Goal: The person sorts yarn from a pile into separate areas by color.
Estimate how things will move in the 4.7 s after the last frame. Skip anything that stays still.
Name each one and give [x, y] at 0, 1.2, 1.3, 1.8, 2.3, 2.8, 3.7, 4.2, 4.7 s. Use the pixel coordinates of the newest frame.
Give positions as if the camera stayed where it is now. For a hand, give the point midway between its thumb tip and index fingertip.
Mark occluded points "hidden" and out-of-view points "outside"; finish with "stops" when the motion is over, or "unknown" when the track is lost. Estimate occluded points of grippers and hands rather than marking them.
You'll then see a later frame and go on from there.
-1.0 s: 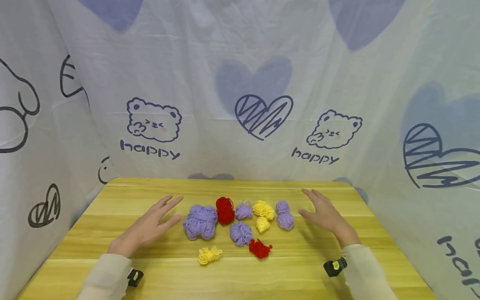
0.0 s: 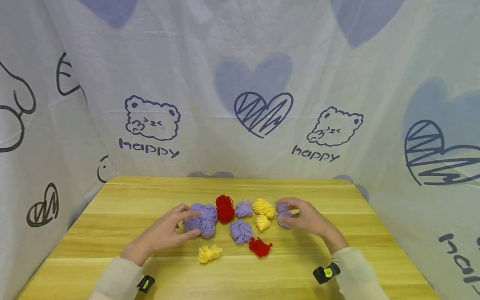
small red yarn bundle: [259, 247] [259, 247] [259, 247] [258, 247] [258, 248] [259, 248] [272, 230] [288, 214] [309, 207]
left hand: [202, 220] [214, 244] [214, 246] stops
right hand: [273, 208] [256, 237] [256, 238] [254, 245] [255, 247] [256, 247] [268, 230] [283, 215] [302, 208]

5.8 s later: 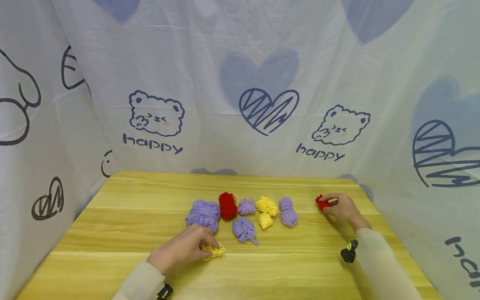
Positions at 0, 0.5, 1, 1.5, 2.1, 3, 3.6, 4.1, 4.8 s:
small elongated yellow yarn bundle: [214, 251] [214, 250] [214, 251] [214, 251] [212, 247] [198, 237] [185, 234] [164, 226] [149, 220]
left hand: [217, 246] [216, 246] [216, 246] [216, 247] [215, 243] [201, 235] [190, 232] [171, 224] [156, 217]

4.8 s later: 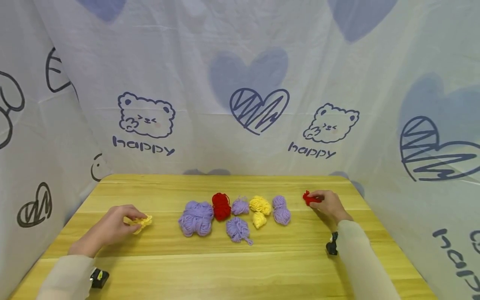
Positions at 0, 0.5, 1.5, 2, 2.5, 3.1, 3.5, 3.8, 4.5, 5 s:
small elongated yellow yarn bundle: [142, 223] [140, 218] [138, 217] [133, 218] [128, 218] [123, 219] [122, 220] [122, 221] stops
left hand: [149, 219] [147, 214] [143, 214] [139, 215] [133, 215] [129, 215] [128, 216] [128, 217] [132, 208] [160, 203]

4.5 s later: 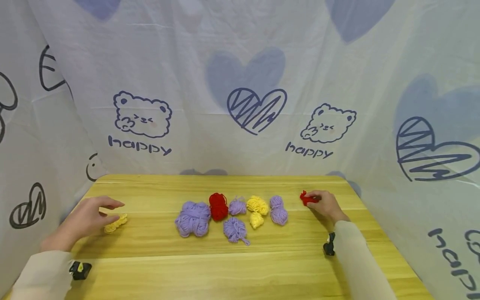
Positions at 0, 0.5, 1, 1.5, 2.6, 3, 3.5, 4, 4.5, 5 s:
left hand: [128, 209] [156, 204] [177, 206] [200, 212] [235, 221] [243, 220] [251, 220] [256, 218] [259, 222] [262, 226]

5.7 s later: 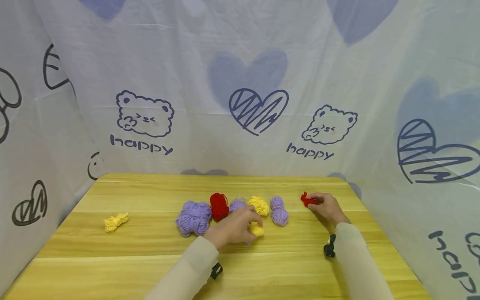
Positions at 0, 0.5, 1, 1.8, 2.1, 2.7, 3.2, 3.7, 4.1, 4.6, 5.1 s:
small yellow yarn ball: [257, 230] [252, 228] [241, 224] [220, 216] [214, 212] [200, 208] [186, 206] [171, 204] [163, 205] [152, 209] [144, 213]
left hand: [257, 228] [253, 227] [242, 222] [222, 215] [215, 213] [202, 209] [189, 207] [175, 204] [167, 205] [157, 208] [149, 213]

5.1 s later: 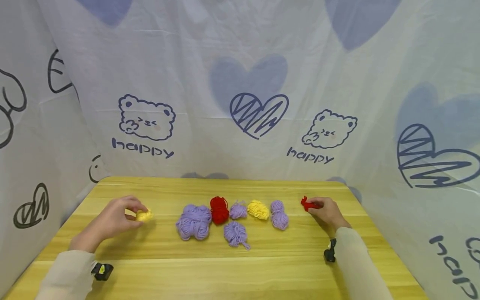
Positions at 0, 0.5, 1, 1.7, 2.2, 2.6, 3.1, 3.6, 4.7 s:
small yellow yarn ball: [144, 216] [138, 221] [134, 224] [127, 224] [124, 224] [123, 226] [123, 226] [123, 226] hidden
left hand: [149, 216] [144, 221] [140, 222] [133, 223] [130, 223] [129, 224] [129, 224] [129, 223] [153, 214]

